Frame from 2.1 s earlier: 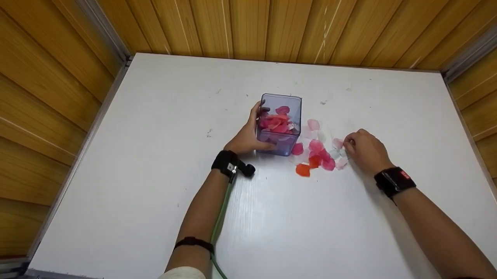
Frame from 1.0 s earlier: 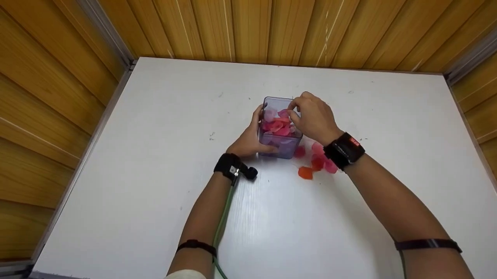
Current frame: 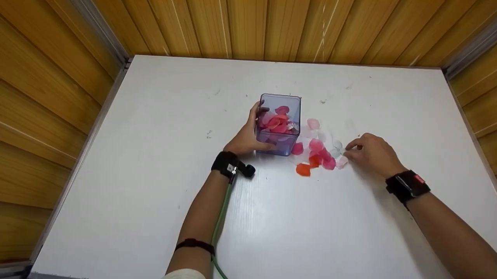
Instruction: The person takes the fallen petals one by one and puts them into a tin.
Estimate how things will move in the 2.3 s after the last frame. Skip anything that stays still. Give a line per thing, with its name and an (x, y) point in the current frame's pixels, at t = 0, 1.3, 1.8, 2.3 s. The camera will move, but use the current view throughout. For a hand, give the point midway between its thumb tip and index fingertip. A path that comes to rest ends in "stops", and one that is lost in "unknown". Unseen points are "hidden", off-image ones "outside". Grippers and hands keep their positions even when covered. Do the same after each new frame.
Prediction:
bluish white petal: (337, 149) (282, 114) stops
right hand: (350, 155) (294, 115) (314, 120) (347, 161)

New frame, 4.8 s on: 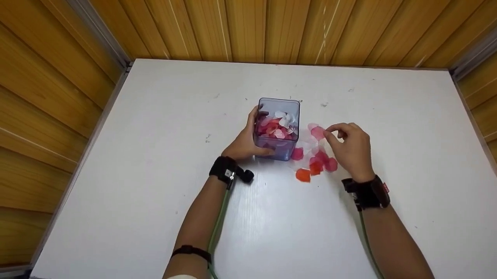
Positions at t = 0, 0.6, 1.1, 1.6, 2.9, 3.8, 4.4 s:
pink petal: (318, 133) (291, 125) (290, 130) (290, 130) (290, 130) (290, 130) hidden
bright pink petal: (322, 157) (322, 157) (322, 157) (320, 157) (287, 133) stops
deep pink petal: (331, 164) (331, 164) (331, 164) (331, 164) hidden (333, 161) (293, 116)
right hand: (329, 135) (305, 127) (316, 130) (327, 157) (298, 132) (338, 167) (300, 124)

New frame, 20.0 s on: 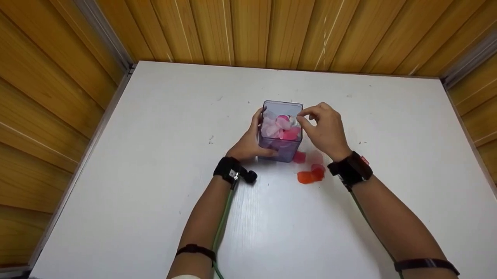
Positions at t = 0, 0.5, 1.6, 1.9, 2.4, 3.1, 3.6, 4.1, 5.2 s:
pale pink petal: (315, 158) (315, 158) (291, 113) (283, 122) (283, 122) (283, 122) hidden hidden hidden
red-orange and pink petal clump: (318, 172) (318, 172) (318, 172) (318, 172) (316, 174) (320, 136) (287, 119) stops
translucent pale pink petal: hidden hidden hidden (313, 162) (313, 162) (313, 162) (313, 162) (313, 162) (296, 120)
right hand: (304, 121) (325, 151) (304, 112) (310, 120) (321, 174) (330, 139) (300, 117) (320, 147) (306, 119)

